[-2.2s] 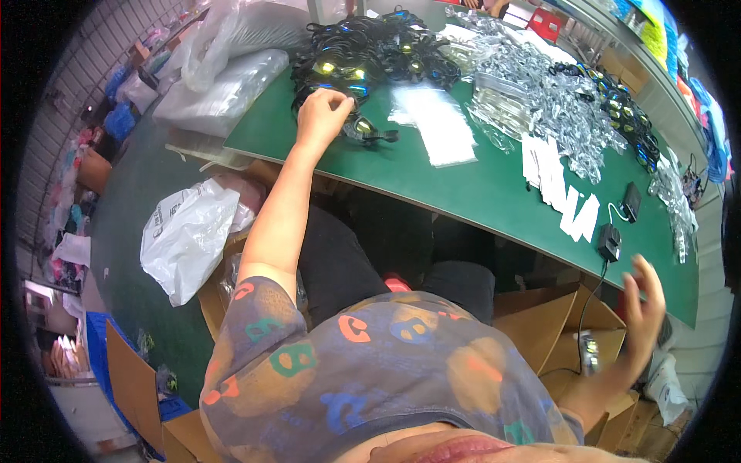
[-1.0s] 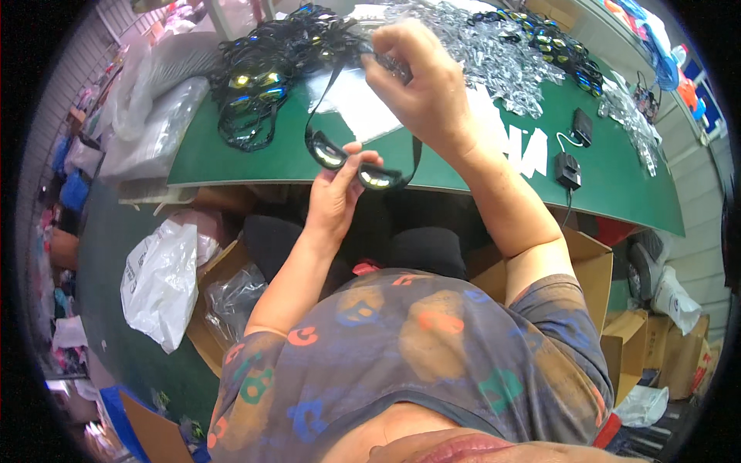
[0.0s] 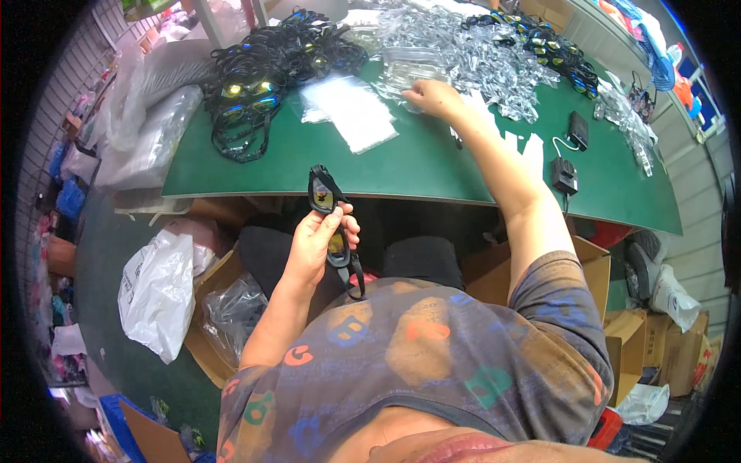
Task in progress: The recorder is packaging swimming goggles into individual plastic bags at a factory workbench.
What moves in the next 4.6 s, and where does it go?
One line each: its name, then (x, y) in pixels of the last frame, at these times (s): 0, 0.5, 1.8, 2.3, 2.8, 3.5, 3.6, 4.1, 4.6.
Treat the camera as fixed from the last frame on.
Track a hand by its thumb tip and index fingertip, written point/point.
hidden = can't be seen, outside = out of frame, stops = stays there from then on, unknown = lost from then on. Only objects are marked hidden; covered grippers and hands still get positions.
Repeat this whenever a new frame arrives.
black swimming goggles with mirrored lenses: (330, 220) (328, 214) (312, 201) (356, 227) (380, 217) (370, 223) (371, 227) (379, 208) (361, 197)
clear plastic goggle insert: (399, 91) (404, 88) hidden (356, 237) (378, 229) (369, 228) (370, 232) hidden hidden
small clear accessory packet: hidden hidden hidden (511, 107) (376, 244) (371, 242) (373, 246) hidden hidden
white paper label strip: (511, 144) (511, 144) (511, 144) (511, 144) (511, 144) (504, 168) (501, 178) (387, 239) (356, 232)
left hand: (337, 211)/(350, 210) (335, 204)/(349, 200) (310, 214)/(302, 195) (361, 234)/(367, 221) (372, 216)/(394, 224) (374, 233)/(382, 216) (373, 231)/(384, 216) (368, 218)/(396, 224) (355, 226)/(374, 217)
right hand: (406, 98)/(416, 97) (413, 97)/(419, 98) (417, 212)/(411, 198) (511, 111)/(514, 107) (404, 243)/(392, 237) (499, 200)/(510, 184) (503, 206)/(507, 192) (405, 205)/(401, 200) (386, 213)/(385, 197)

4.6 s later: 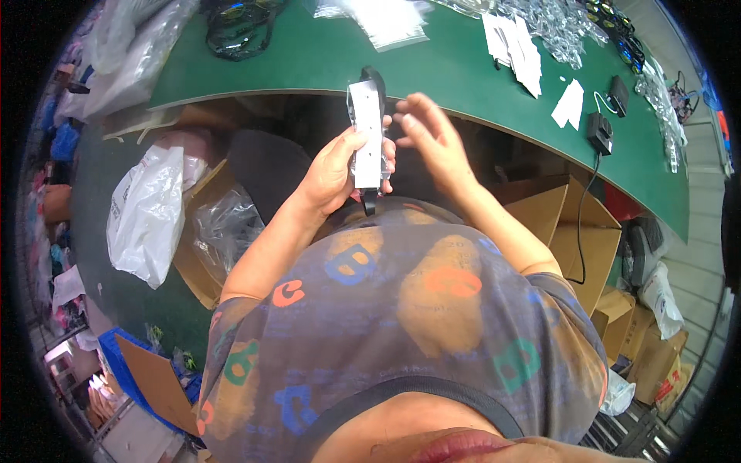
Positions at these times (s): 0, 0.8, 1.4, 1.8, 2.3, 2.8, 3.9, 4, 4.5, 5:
black swimming goggles with mirrored lenses: (375, 98) (382, 164) (389, 161) (370, 173) (347, 192) (338, 212) (343, 194) (344, 192) (358, 112) (475, 93)
white paper label strip: (367, 134) (383, 164) (386, 169) (364, 179) (346, 197) (336, 218) hidden hidden (378, 114) (467, 60)
left hand: (364, 131)/(388, 123) (375, 167)/(389, 150) (388, 194)/(392, 164) (361, 203)/(369, 183) (345, 211)/(357, 201) (333, 201)/(359, 206) (346, 172)/(369, 186) (345, 167)/(369, 183) (357, 116)/(378, 104) (451, 52)/(442, 26)
right hand: (403, 120)/(403, 103) (424, 101)/(417, 73) (424, 118)/(433, 94) (413, 129)/(408, 130) (372, 169)/(366, 151) (374, 199)/(350, 185) (373, 192)/(361, 170) (373, 190)/(363, 169) (370, 164)/(364, 153) (463, 101)/(451, 100)

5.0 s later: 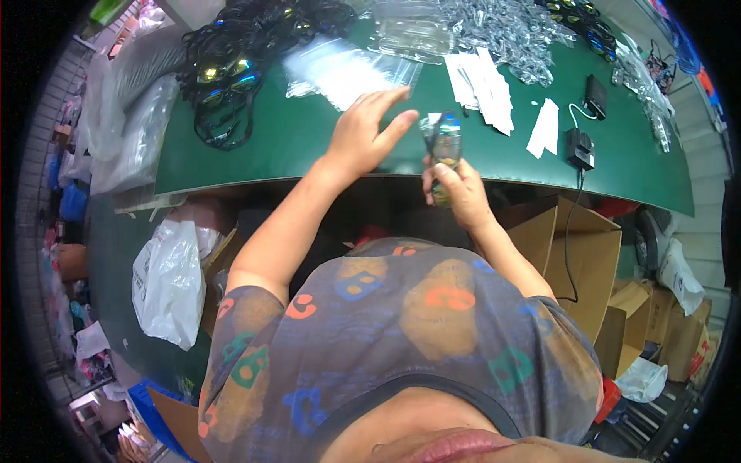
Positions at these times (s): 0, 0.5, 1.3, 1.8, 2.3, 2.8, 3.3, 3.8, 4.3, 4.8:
black swimming goggles with mirrored lenses: (446, 154) (458, 152) (429, 149) (363, 130) (382, 125) (370, 139) (359, 156) (353, 143) (343, 155) (337, 153)
white paper label strip: (431, 127) (449, 126) (423, 142) hidden hidden hidden hidden hidden hidden hidden
clear zip bag: (361, 90) (374, 126) (334, 165) (321, 139) (328, 145) (323, 133) (325, 116) (322, 111) (317, 126) (318, 127)
left hand: (415, 122)/(403, 92) (378, 180)/(371, 127) (323, 183)/(321, 185) (339, 176)/(336, 173) (313, 161)/(302, 160) (310, 137)/(311, 129) (335, 151)/(334, 146) (337, 164)/(335, 162) (332, 142)/(338, 124) (307, 125)/(332, 125)
right hand: (435, 167)/(425, 164) (447, 172)/(439, 163) (446, 132)/(414, 148) (349, 179)/(350, 155) (362, 162)/(366, 145) (368, 176)/(372, 144) (374, 178)/(380, 149) (359, 153)/(349, 157) (349, 172)/(335, 163) (360, 196)/(358, 140)

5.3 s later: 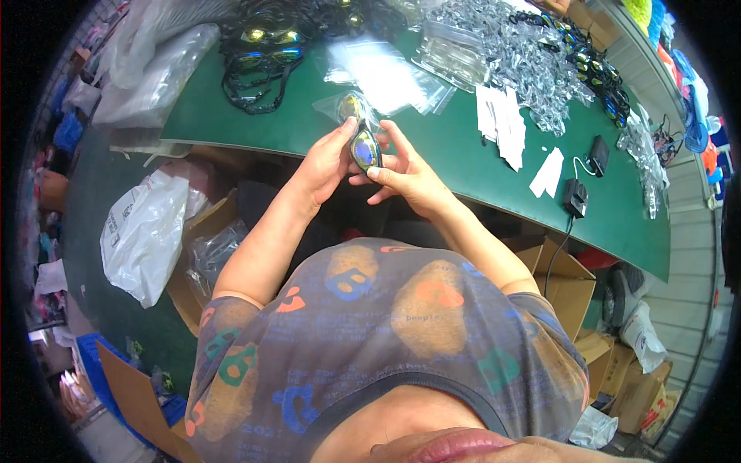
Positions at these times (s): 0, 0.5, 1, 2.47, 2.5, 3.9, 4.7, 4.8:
black swimming goggles with mirrored lenses: (360, 132) (352, 134) (342, 135) (341, 216) (343, 223) (383, 223) (422, 234) (426, 234)
clear zip bag: (351, 113) (343, 111) (334, 122) (338, 214) (341, 221) (383, 221) (423, 227) (426, 228)
left hand: (349, 118)/(373, 125) (342, 136)/(338, 124) (341, 151)/(341, 144) (323, 202)/(306, 199) (328, 209)/(311, 203) (383, 237)/(380, 219) (415, 225)/(418, 221) (418, 227)/(420, 220)
right hand: (373, 167)/(376, 128) (362, 172)/(367, 141) (360, 153)/(359, 143) (350, 235)/(333, 166) (347, 239)/(331, 179) (382, 242)/(380, 210) (436, 219)/(433, 215) (441, 217)/(438, 216)

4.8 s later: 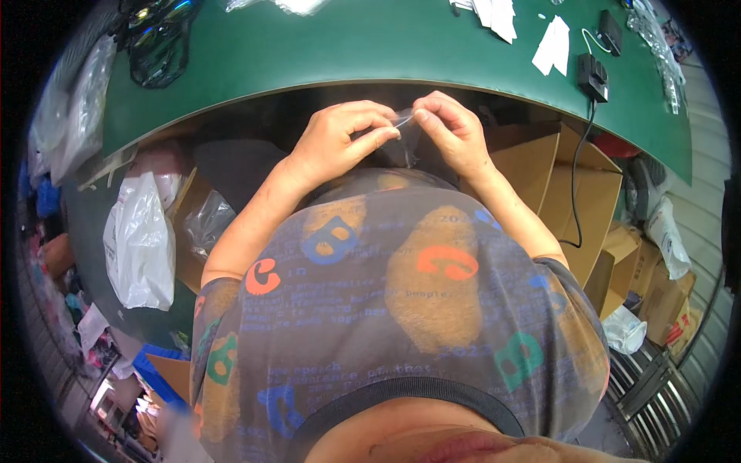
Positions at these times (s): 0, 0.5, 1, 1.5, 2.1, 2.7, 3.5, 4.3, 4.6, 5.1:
black swimming goggles with mirrored lenses: (402, 142) (402, 142) (401, 143) (400, 149) (403, 150) (402, 151) hidden (407, 165) (418, 164) (631, 222)
clear zip bag: (401, 134) (399, 135) (399, 134) (396, 137) (401, 138) (399, 135) (394, 139) (405, 161) (420, 161) (631, 222)
left hand: (388, 136)/(389, 127) (388, 139)/(387, 123) (395, 139)/(385, 89) (399, 143)/(390, 91) (397, 144)/(402, 122) (407, 144)/(396, 87) (412, 155)/(405, 80) (400, 140)/(395, 132) (387, 146)/(377, 136) (173, 19)/(170, 17)
right hand: (418, 117)/(415, 116) (421, 122)/(419, 116) (418, 125)/(418, 117) (410, 131)/(410, 122) (415, 130)/(413, 129) (413, 131)/(411, 124) (410, 141)/(415, 137) (422, 142)/(420, 133) (471, 150)/(468, 141) (661, 201)/(667, 193)

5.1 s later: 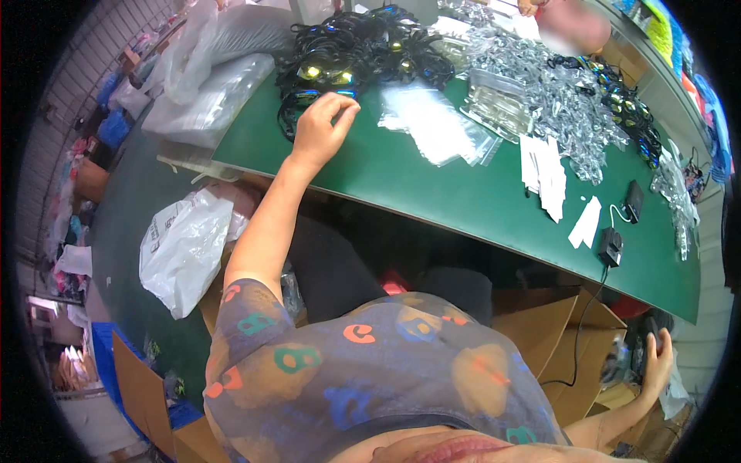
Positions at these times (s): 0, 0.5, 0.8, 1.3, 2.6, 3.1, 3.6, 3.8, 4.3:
black swimming goggles with mirrored lenses: (326, 74) (326, 74) (341, 74) (412, 231) (368, 242) (386, 244) (394, 231) (393, 216) (420, 209)
clear plastic goggle insert: hidden hidden hidden hidden (498, 123) (498, 123) (501, 123) (506, 133) (430, 233)
left hand: (354, 108)/(352, 104) (336, 81)/(330, 73) (344, 63)/(342, 57) (441, 197)/(435, 170) (373, 230)/(390, 239) (395, 238)/(410, 230) (404, 223)/(419, 215) (398, 210)/(409, 202) (429, 209)/(425, 190)
right hand: (653, 337)/(659, 329) (612, 294)/(619, 282) (586, 284)/(593, 271) (454, 222)/(440, 208) (444, 259)/(441, 252) (507, 124)/(512, 121) (521, 129)/(520, 126) (517, 133)/(519, 130) (430, 212)/(433, 195)

